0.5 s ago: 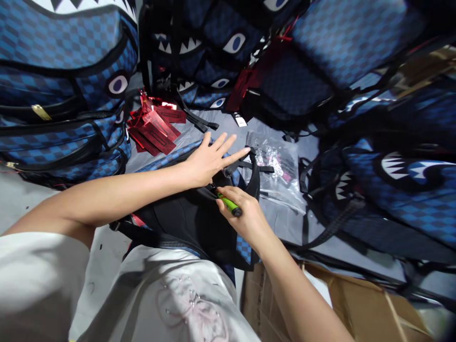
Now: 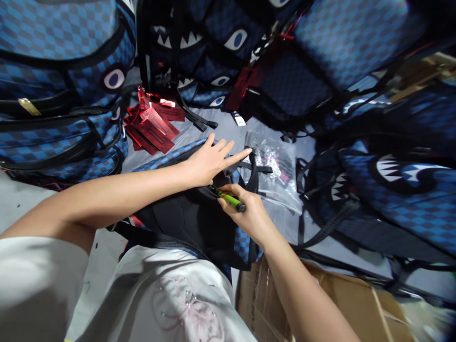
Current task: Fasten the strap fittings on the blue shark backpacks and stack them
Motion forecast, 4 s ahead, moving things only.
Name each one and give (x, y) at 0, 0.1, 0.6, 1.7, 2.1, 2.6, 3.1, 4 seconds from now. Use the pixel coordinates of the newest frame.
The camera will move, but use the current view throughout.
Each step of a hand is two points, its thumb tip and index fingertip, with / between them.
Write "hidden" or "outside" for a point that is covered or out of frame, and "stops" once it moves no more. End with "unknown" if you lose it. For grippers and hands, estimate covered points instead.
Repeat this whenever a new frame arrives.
left hand: (213, 180)/(250, 150) (213, 180)/(251, 150) (214, 183)/(263, 161) (227, 173)/(257, 157) (221, 173)/(246, 144) (221, 170)/(242, 144) (220, 169)/(238, 145) (220, 170)/(237, 146)

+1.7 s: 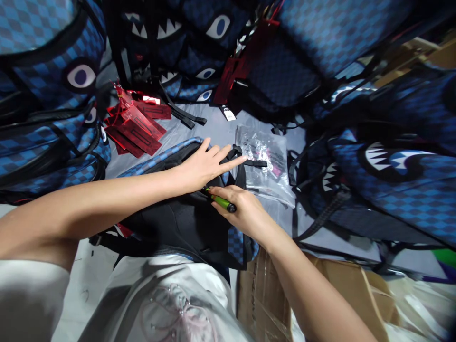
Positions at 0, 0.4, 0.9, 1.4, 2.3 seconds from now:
left hand: (216, 174)/(246, 156) (210, 174)/(234, 142) (210, 172)/(229, 143) (209, 171)/(226, 144) (209, 171)/(224, 145)

